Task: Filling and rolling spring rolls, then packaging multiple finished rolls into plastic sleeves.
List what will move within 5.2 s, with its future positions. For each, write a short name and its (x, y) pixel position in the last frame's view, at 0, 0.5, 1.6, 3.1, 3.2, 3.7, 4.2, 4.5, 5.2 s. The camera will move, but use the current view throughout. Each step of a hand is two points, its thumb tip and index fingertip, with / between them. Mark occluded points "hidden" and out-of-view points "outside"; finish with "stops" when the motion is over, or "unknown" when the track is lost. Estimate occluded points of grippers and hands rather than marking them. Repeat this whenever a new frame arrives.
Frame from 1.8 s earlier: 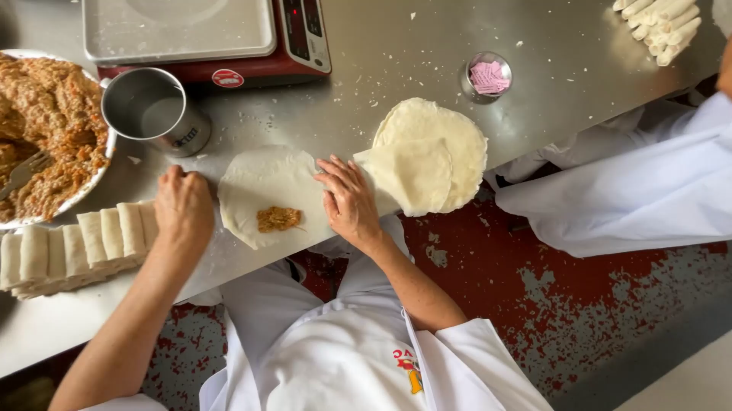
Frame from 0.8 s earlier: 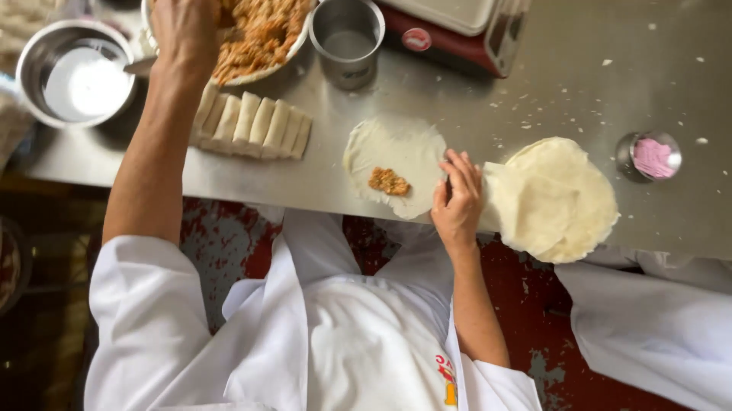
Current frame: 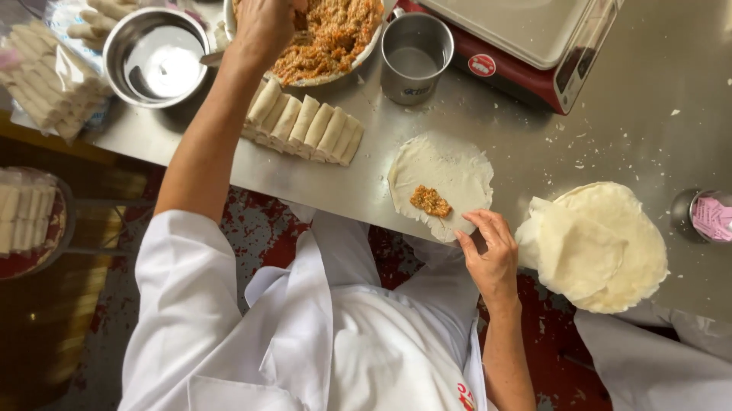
spring roll wrapper with filling: (441, 186) (443, 184) (444, 173) (447, 165) (447, 163) (448, 164) (450, 163) (450, 165) (455, 157)
left hand: (271, 13)/outside (392, 196)/(389, 198) (420, 170)/(415, 173) (411, 95)/(428, 99) (440, 67)/(424, 56) (464, 164)/(470, 151) (447, 175)/(448, 170) (441, 181)/(440, 182) (447, 165)/(451, 161)
right hand: (457, 231)/(465, 216) (456, 229)/(460, 227) (463, 192)/(469, 199) (441, 184)/(441, 172) (438, 182)/(440, 171) (444, 185)/(438, 174) (443, 184)/(447, 170) (444, 181)/(450, 174) (452, 171)/(456, 166)

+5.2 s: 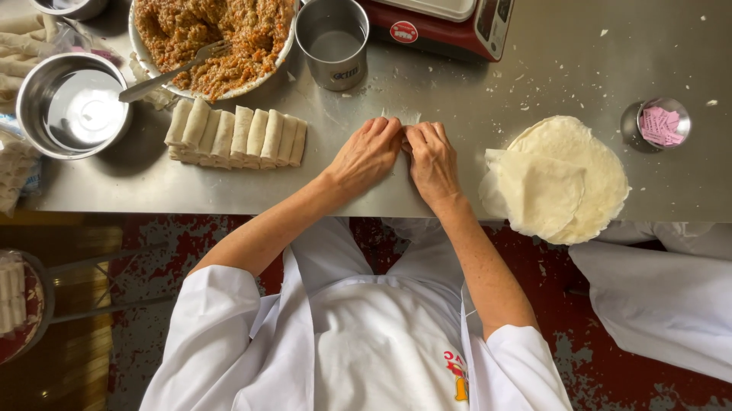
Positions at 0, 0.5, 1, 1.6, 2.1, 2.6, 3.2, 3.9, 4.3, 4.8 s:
spring roll wrapper with filling: (403, 129) (402, 130) (399, 126) (400, 122) (402, 116) (406, 122) (382, 117) (347, 118) (215, 121) (211, 123)
left hand: (393, 140)/(397, 134) (395, 123)/(393, 130) (384, 111)/(393, 116) (382, 125)/(391, 116) (384, 110)/(398, 111) (403, 126)/(399, 122) (385, 130)/(384, 125) (352, 130)/(341, 128) (222, 122)/(200, 116) (235, 141)/(256, 108)
right hand: (403, 144)/(405, 138) (409, 124)/(404, 126) (422, 119)/(411, 121) (412, 129)/(410, 115) (419, 111)/(412, 110) (402, 131)/(413, 128) (432, 146)/(428, 123) (425, 150)/(426, 129) (423, 150)/(421, 132) (442, 149)/(435, 153)

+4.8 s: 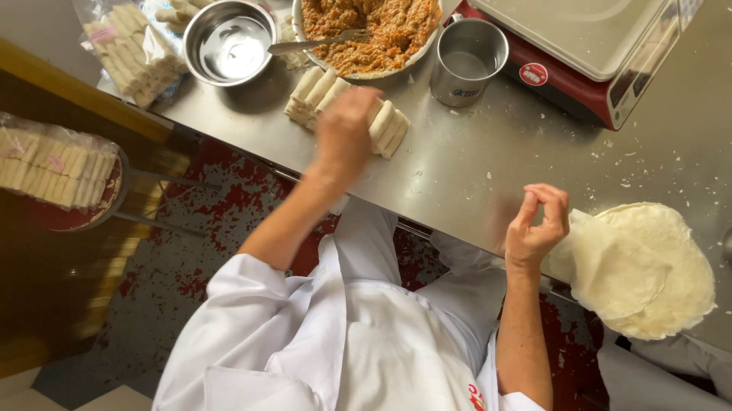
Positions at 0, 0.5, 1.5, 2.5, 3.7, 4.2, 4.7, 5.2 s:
clear plastic sleeve: hidden hidden hidden (517, 310) (471, 209) (502, 204) (532, 218) (551, 271)
left hand: (349, 116)/(380, 94) (612, 281)/(634, 251) (489, 288)/(484, 292) (486, 288)/(511, 293) (501, 242)/(487, 242) (477, 229)/(487, 219) (506, 248)/(519, 246) (506, 328)/(515, 322)
right hand: (536, 191)/(527, 193) (636, 270)/(668, 258) (543, 299)/(556, 298) (524, 323)/(584, 329) (515, 235)/(505, 261) (491, 236)/(495, 239) (533, 282)/(504, 298) (579, 278)/(590, 238)

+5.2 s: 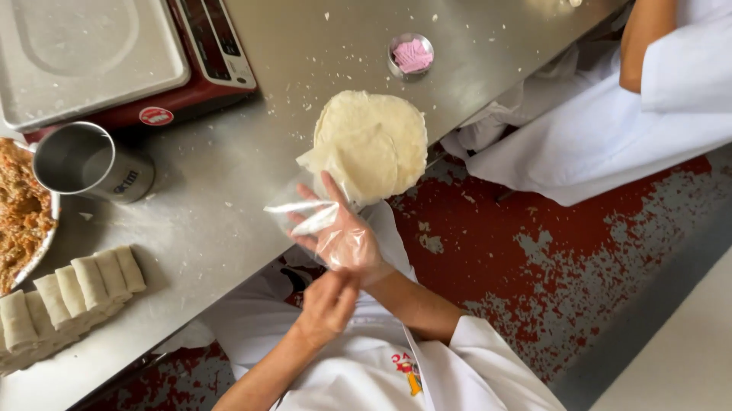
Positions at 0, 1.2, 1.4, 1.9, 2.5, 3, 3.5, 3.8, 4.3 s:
spring roll wrapper with filling: (16, 320) (16, 320) (16, 320) outside (186, 268) (211, 252) (210, 251) (209, 250) (211, 239)
clear plastic sleeve: (324, 226) (240, 224) (237, 219) stops
finished spring roll: hidden hidden hidden hidden (24, 313) (24, 313) (62, 289) (86, 275) (158, 262)
left hand: (353, 288)/(354, 276) (193, 232)/(194, 224) (86, 267)/(82, 270) (3, 307)/(1, 307) (184, 276)/(183, 265) (135, 264)/(131, 266) (99, 281)/(78, 276) (117, 262)/(102, 257) (190, 258)/(173, 248)
right hand: (338, 211)/(323, 175) (284, 301)/(271, 307) (262, 315)/(250, 323) (223, 315)/(206, 315) (184, 260)/(153, 255) (202, 238)/(185, 246) (204, 245)/(187, 235) (202, 252)/(190, 232) (205, 253)/(193, 224)

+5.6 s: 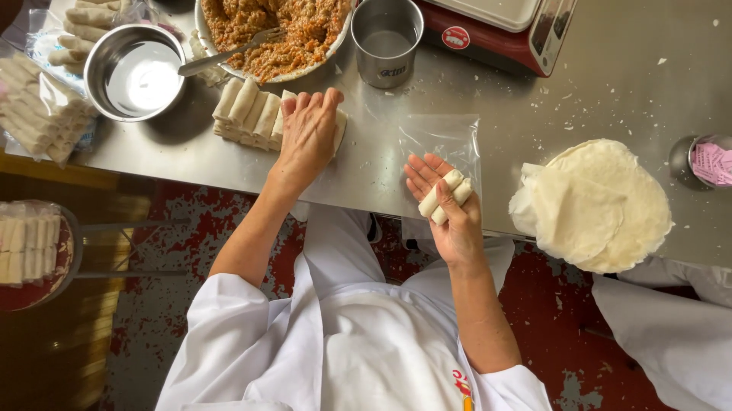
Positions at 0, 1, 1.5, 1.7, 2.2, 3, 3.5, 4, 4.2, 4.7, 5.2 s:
spring roll wrapper with filling: (453, 201) (429, 193) (448, 200) (446, 202) (455, 201) (457, 223) (466, 208) (465, 209) (467, 205) (452, 216) (458, 207)
finished spring roll: (440, 193) (423, 179) (441, 192) (437, 195) (447, 196) (449, 212) (458, 201) (453, 205) (453, 202) (439, 206) (447, 201)
finished spring roll: (303, 120) (399, 168) (417, 187) (416, 190) (428, 192) (434, 203) (438, 200) (440, 204) (441, 200) (429, 199) (431, 198)
finished spring roll: hidden hidden (373, 169) (373, 169) (373, 169) (417, 187) (426, 194) (426, 202) (425, 200) (414, 190) (417, 194)
finished spring roll: hidden hidden (301, 119) (301, 119) (301, 119) (301, 119) (301, 119) (301, 119) (301, 119) (340, 141) (408, 186)
left hand: (324, 134)/(338, 105) (397, 168)/(389, 129) (415, 195)/(414, 173) (415, 198)/(414, 174) (399, 195)/(416, 159) (419, 199)/(419, 175) (423, 211)/(423, 184) (377, 180)/(386, 149) (318, 120)/(294, 107) (345, 143)/(347, 131) (406, 203)/(403, 178)
right hand: (441, 183)/(429, 157) (406, 178)/(411, 146) (427, 179)/(411, 172) (422, 181)/(405, 171) (414, 190)/(409, 174) (416, 208)/(429, 181) (421, 194)/(426, 191) (418, 204)/(422, 188) (419, 201)/(423, 183) (395, 199)/(410, 175) (413, 207)/(421, 202)

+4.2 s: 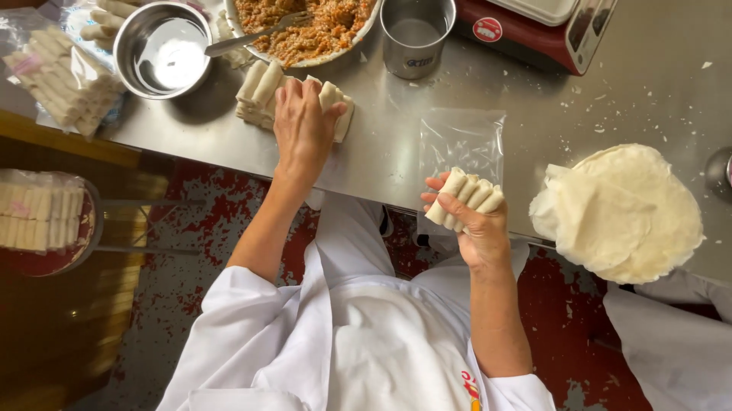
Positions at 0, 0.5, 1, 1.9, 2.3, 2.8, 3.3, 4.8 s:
spring roll wrapper with filling: (488, 203) (474, 213) (478, 205) (484, 207) (472, 200) (477, 216) (500, 220) (465, 252)
finished spring roll: (476, 199) (462, 204) (465, 198) (472, 205) (461, 197) (465, 205) (488, 212) (453, 255)
finished spring roll: (462, 196) (451, 194) (451, 194) (459, 204) (448, 198) (454, 195) (475, 205) (442, 259)
finished spring roll: (446, 195) (437, 183) (438, 189) (447, 202) (434, 196) (442, 185) (464, 198) (433, 259)
finished spring roll: (325, 105) (365, 129) (430, 179) (433, 199) (417, 193) (430, 176) (453, 192) (423, 257)
finished spring roll: (307, 101) (307, 101) (307, 101) (307, 101) (304, 102) (416, 171) (440, 184) (406, 256)
left hand: (341, 108)/(318, 93) (368, 132)/(371, 119) (427, 197)/(426, 171) (407, 196)/(421, 160) (305, 104)/(300, 101) (406, 175)/(409, 163) (433, 196)/(438, 176) (471, 230)/(459, 224)
right hand: (439, 196)/(445, 178) (415, 192)/(433, 168) (431, 201)/(441, 198) (432, 201)/(446, 189) (420, 200)/(431, 187) (421, 194)/(450, 173) (442, 202)/(465, 180) (423, 250)/(438, 238)

